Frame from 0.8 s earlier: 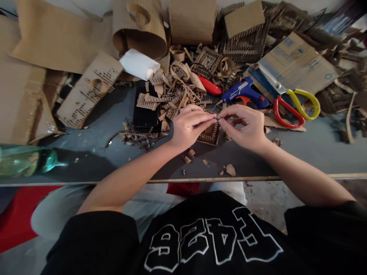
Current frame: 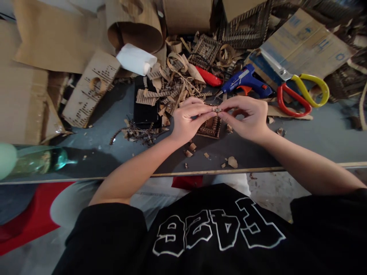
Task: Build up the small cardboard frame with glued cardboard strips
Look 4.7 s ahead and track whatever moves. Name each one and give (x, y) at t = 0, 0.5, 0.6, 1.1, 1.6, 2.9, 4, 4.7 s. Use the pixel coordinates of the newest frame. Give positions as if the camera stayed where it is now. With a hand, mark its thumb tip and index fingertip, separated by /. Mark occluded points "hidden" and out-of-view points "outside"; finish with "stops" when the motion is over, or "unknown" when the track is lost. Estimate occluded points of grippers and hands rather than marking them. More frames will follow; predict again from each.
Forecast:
blue hot glue gun: (244, 79) (244, 79) (244, 79) (244, 79) (244, 79) (244, 78) (247, 69) (243, 72)
small thin cardboard strip: (217, 110) (217, 111) (218, 111) (215, 109) (217, 109) (210, 105) (204, 101) (205, 100)
left hand: (216, 114)/(216, 111) (213, 114)/(218, 110) (214, 114)/(217, 110) (213, 112)/(216, 109) (215, 112)/(215, 109) (210, 107)/(207, 103) (206, 103)/(202, 102) (205, 103)/(202, 101)
right hand: (218, 115)/(216, 112) (222, 115)/(215, 112) (222, 115)/(215, 112) (218, 112)/(214, 110) (218, 113)/(216, 109) (239, 93)/(250, 82) (242, 90)/(255, 85) (241, 93)/(248, 85)

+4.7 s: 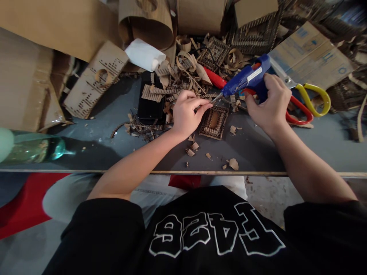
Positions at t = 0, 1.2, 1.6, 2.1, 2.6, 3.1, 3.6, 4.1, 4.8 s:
blue hot glue gun: (251, 77) (252, 77) (254, 76) (250, 85) (252, 83) stops
small thin cardboard strip: (211, 101) (211, 101) (211, 99) (223, 116) (227, 131) (228, 129) (227, 126) stops
left hand: (211, 104)/(208, 102) (212, 103)/(208, 102) (211, 102)/(207, 99) (223, 118)/(222, 115) (229, 141)/(228, 136) (229, 139)/(227, 134) (227, 133)/(224, 131) (226, 130)/(223, 129) (227, 133)/(225, 130)
right hand: (247, 97)/(255, 90) (249, 97)/(267, 93) (249, 96)/(259, 92) (243, 100)/(241, 84) (227, 130)/(223, 129) (229, 125)/(226, 125) (232, 123)/(227, 123) (234, 119)/(230, 118) (230, 122)/(227, 120)

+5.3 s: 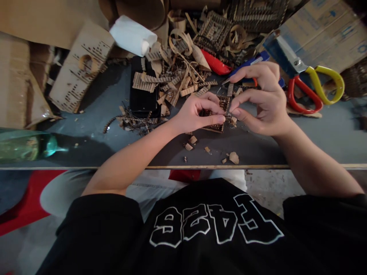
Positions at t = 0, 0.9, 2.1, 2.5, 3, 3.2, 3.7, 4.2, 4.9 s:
small thin cardboard strip: (228, 114) (227, 112) (220, 95) (224, 100) (224, 98) (224, 98) (224, 102) (222, 102) (224, 100)
left hand: (226, 123)/(223, 120) (225, 119)/(224, 118) (219, 102)/(217, 100) (222, 106)/(220, 100) (220, 102)/(222, 100) (220, 103)/(222, 101) (221, 107)/(221, 102) (222, 107)/(220, 102) (223, 104)/(218, 106)
right hand: (232, 112)/(229, 111) (231, 109)/(230, 105) (242, 89)/(247, 60) (224, 103)/(223, 99) (226, 101)/(223, 100) (226, 103)/(223, 102) (226, 106)/(222, 104) (226, 107)/(222, 104) (225, 105)/(223, 98)

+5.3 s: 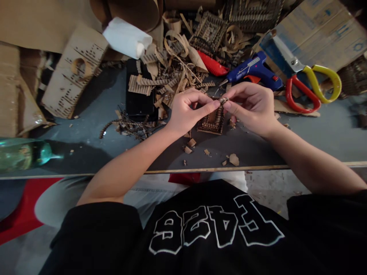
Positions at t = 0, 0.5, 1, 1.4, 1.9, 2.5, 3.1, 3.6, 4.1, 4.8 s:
small thin cardboard strip: (223, 100) (235, 92) (239, 106) (239, 108) (240, 108) (242, 107) (241, 109) (241, 110) (241, 110) (236, 96)
left hand: (223, 107)/(213, 110) (221, 113)/(214, 103) (222, 125)/(217, 106) (222, 127)/(217, 107) (222, 126)/(216, 108) (221, 123)/(217, 107) (221, 128)/(218, 108) (222, 123)/(218, 108) (221, 123)/(218, 108) (215, 105)/(216, 98)
right hand: (222, 109)/(222, 101) (231, 97)/(235, 91) (248, 105)/(243, 103) (248, 106)/(241, 104) (250, 108)/(240, 107) (249, 107)/(238, 101) (244, 108)/(241, 110) (244, 111)/(241, 108) (246, 108)/(244, 111) (234, 105)/(234, 101)

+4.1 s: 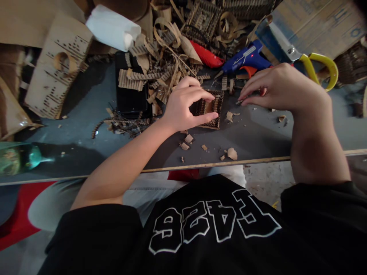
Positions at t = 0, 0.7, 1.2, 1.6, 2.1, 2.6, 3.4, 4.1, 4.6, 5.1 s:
small thin cardboard strip: (238, 103) (232, 88) (222, 107) (217, 104) (218, 101) (219, 97) (219, 100) (218, 98) stops
left hand: (218, 117)/(214, 102) (211, 98)/(211, 90) (223, 127)/(222, 101) (219, 109)/(219, 99) (218, 102)/(213, 99) (218, 99)/(214, 97) (218, 102)/(215, 101) (218, 103)/(214, 101) (217, 99)/(215, 96) (215, 99)/(216, 97)
right hand: (243, 101)/(241, 104) (230, 97)/(230, 94) (216, 117)/(220, 118) (215, 113)/(215, 107) (216, 109)/(217, 105) (215, 107)/(217, 101) (220, 105)/(220, 106) (217, 105)/(220, 104) (217, 105)/(217, 93) (219, 104)/(215, 95)

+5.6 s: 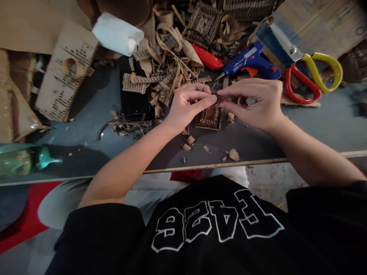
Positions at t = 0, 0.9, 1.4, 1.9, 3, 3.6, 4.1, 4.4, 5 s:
small thin cardboard strip: (219, 97) (219, 99) (220, 98) (221, 101) (220, 99) (219, 98) (218, 97) (219, 95) (212, 90)
left hand: (215, 100)/(215, 104) (217, 102)/(214, 105) (217, 102)/(216, 105) (219, 105)/(220, 106) (219, 103)/(219, 103) (218, 102)/(219, 102) (217, 101)/(219, 101) (215, 98)/(217, 100) (210, 95)/(210, 95)
right hand: (219, 105)/(215, 98) (218, 109)/(214, 98) (217, 117)/(232, 46) (220, 112)/(214, 95) (219, 110)/(217, 96) (218, 110)/(218, 97) (222, 106)/(218, 97) (224, 103)/(223, 83) (247, 77)/(265, 47)

